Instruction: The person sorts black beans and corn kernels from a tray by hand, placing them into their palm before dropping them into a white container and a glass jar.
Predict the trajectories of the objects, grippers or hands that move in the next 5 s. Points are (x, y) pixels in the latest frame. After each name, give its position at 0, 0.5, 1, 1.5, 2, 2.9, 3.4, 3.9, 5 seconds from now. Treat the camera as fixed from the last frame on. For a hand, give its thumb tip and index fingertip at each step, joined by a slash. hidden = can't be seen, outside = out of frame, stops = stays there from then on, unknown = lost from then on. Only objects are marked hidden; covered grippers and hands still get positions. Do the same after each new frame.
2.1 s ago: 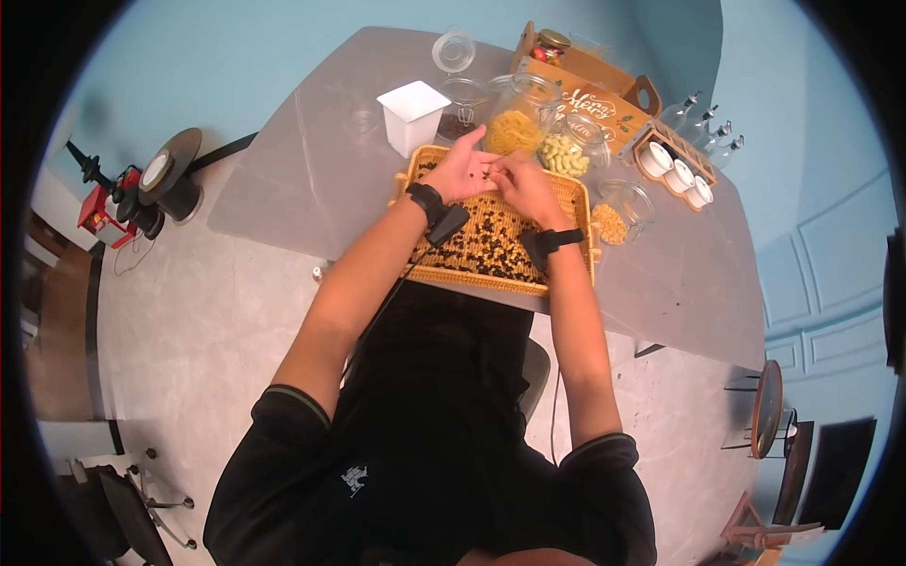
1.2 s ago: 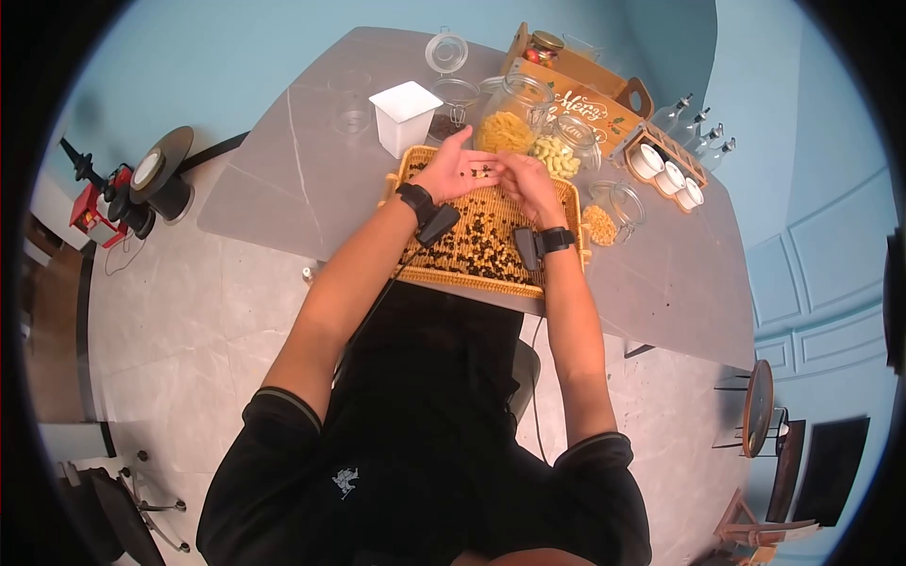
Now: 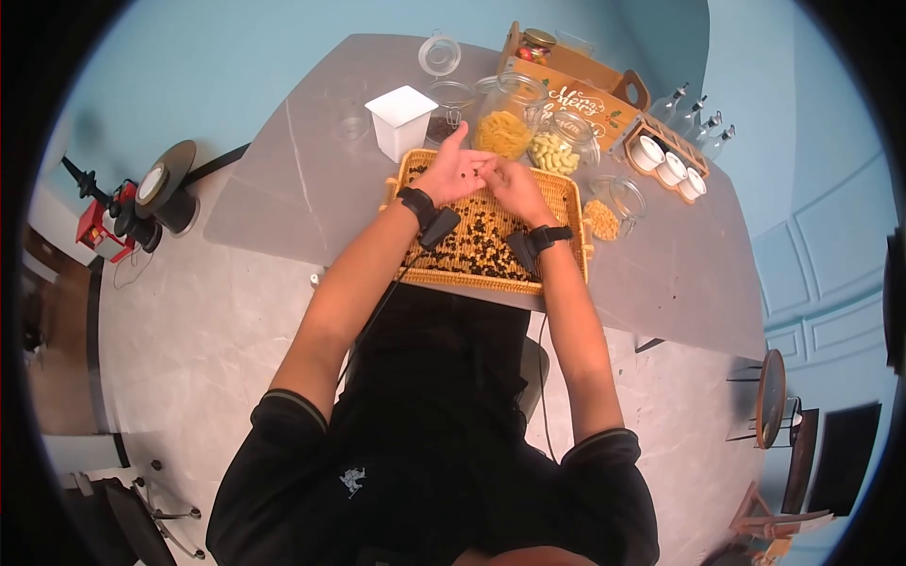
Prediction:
left hand: (465, 123)/(500, 159) (462, 121)/(499, 155) (463, 120)/(498, 155) (465, 121)/(499, 155) (463, 121)/(496, 151) (465, 125)/(490, 150) (475, 132)/(502, 160) (481, 134)/(508, 158) (490, 135)/(474, 158)
right hand: (486, 170)/(485, 175) (493, 160)/(490, 166) (496, 158)/(491, 171) (622, 149)/(598, 127) (673, 159)/(652, 152) (499, 170)/(509, 186) (500, 182)/(507, 186) stops

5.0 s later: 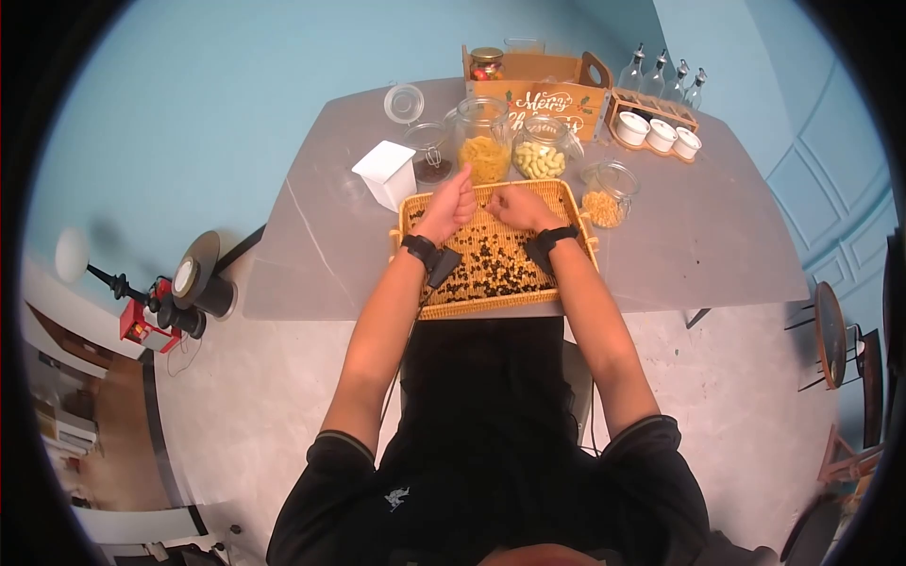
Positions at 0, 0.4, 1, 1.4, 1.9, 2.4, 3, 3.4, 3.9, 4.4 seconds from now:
left hand: (466, 165)/(458, 191) (400, 126)/(407, 149) (360, 113)/(399, 121) (357, 112)/(390, 113) (445, 130)/(478, 142) (452, 160)/(476, 173) (464, 175)/(492, 186) (461, 175)/(490, 184) stops
right hand: (490, 208)/(500, 210) (493, 207)/(502, 212) (494, 209)/(504, 213) (494, 209)/(504, 212) (488, 271)/(477, 244) (478, 250)/(472, 245) (477, 195)/(470, 191) (483, 183)/(469, 178) (482, 191)/(473, 185) (480, 204)/(475, 200)

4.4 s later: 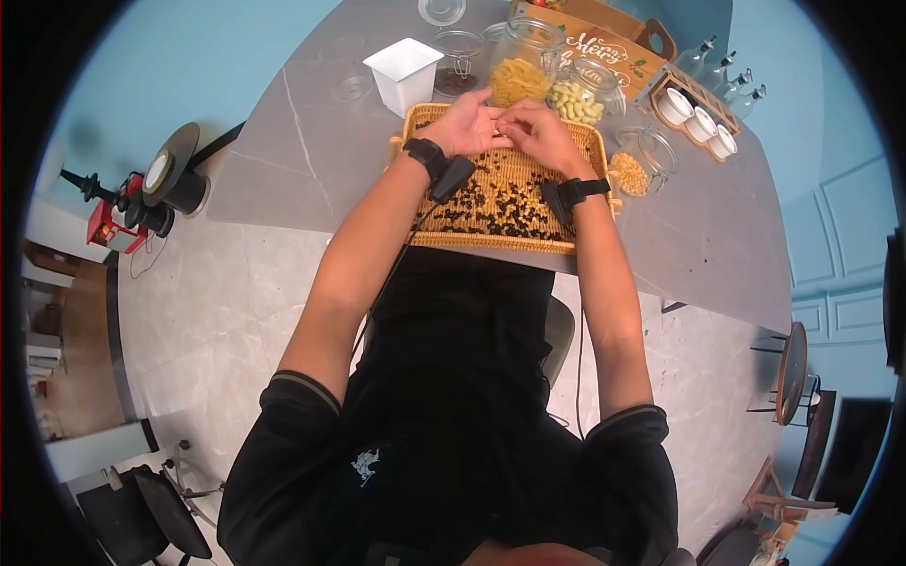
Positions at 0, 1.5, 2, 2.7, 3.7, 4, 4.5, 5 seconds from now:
left hand: (489, 88)/(520, 115) (489, 84)/(519, 114) (487, 83)/(520, 119) (484, 85)/(515, 105) (472, 86)/(509, 100) stops
right hand: (506, 130)/(502, 124) (499, 128)/(501, 124) (532, 90)/(517, 90) (454, 35)/(460, 33) (459, 45)/(453, 43) (445, 36)/(443, 34) (515, 91)/(512, 86) (514, 118)/(513, 110)

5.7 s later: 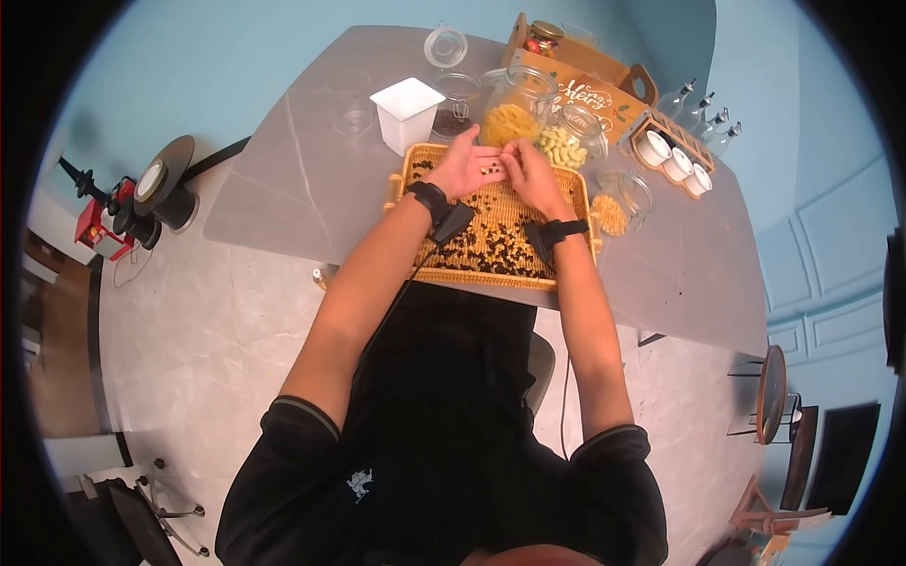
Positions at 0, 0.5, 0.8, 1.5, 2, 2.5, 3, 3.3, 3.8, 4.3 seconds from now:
right hand: (503, 158)/(505, 157) (493, 174)/(488, 164) (492, 172)/(491, 166) (499, 160)/(499, 158) (605, 154)/(608, 152) (634, 188)/(634, 177) (523, 243)/(518, 204) (501, 269)/(487, 242) (500, 185)/(493, 175) (506, 154)/(502, 146)

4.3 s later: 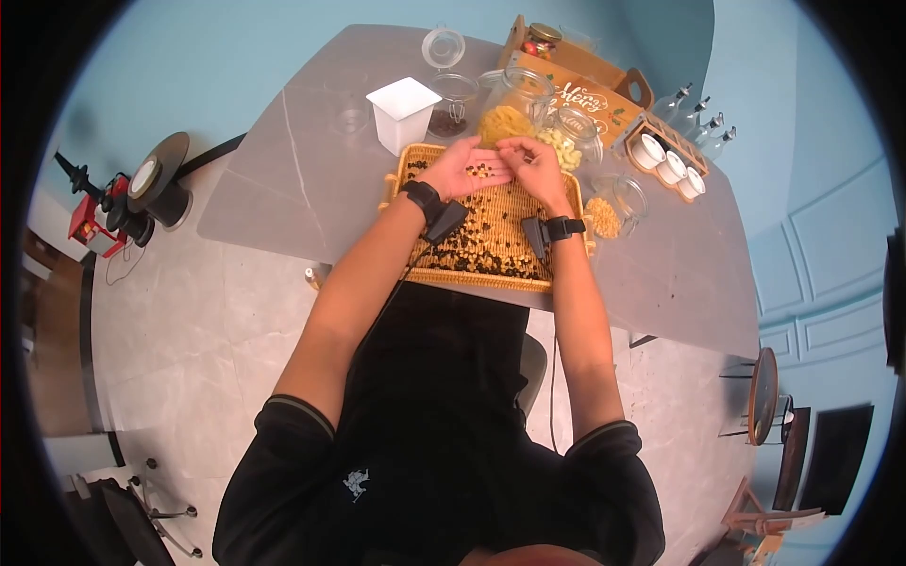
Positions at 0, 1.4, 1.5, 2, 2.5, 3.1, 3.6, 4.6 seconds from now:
right hand: (502, 155)/(497, 147) (511, 145)/(502, 142) (513, 145)/(506, 143) (607, 148)/(610, 141) (591, 162)/(588, 152) (491, 170)/(493, 170) (484, 172)/(483, 166) (475, 178)/(479, 173)

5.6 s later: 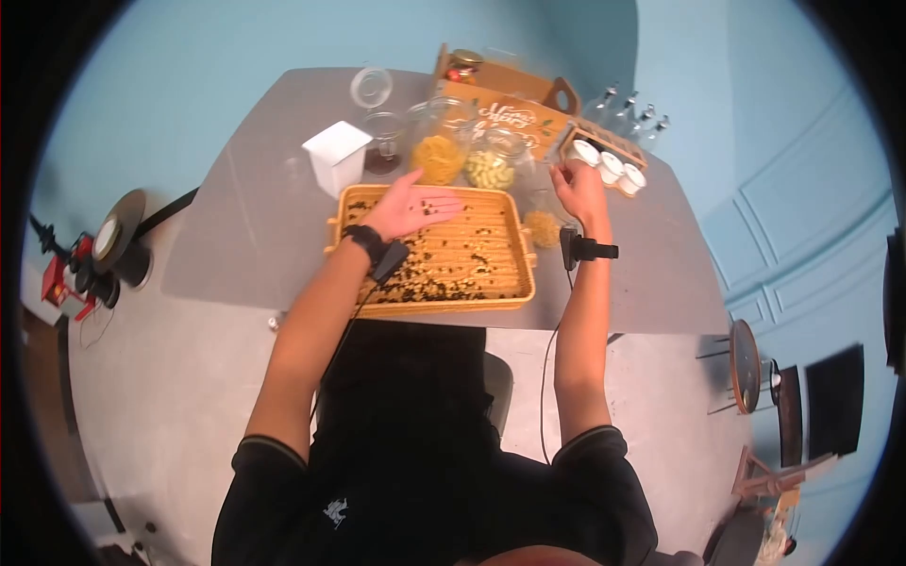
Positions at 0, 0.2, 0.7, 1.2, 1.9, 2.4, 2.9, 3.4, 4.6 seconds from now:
left hand: (422, 169)/(452, 196) (421, 167)/(451, 193) (412, 164)/(444, 180) (412, 167)/(444, 185) (417, 170)/(444, 184) (421, 174)/(447, 188) (417, 175)/(443, 188) (412, 168)/(443, 184) (337, 78)/(360, 95)
right hand: (551, 174)/(555, 175) (572, 189)/(573, 188) (430, 198)/(427, 193) (425, 210)/(427, 206) (430, 188)/(428, 191) (449, 173)/(445, 174) (572, 186)/(574, 183) (458, 156)/(466, 168) (441, 186)/(450, 200)

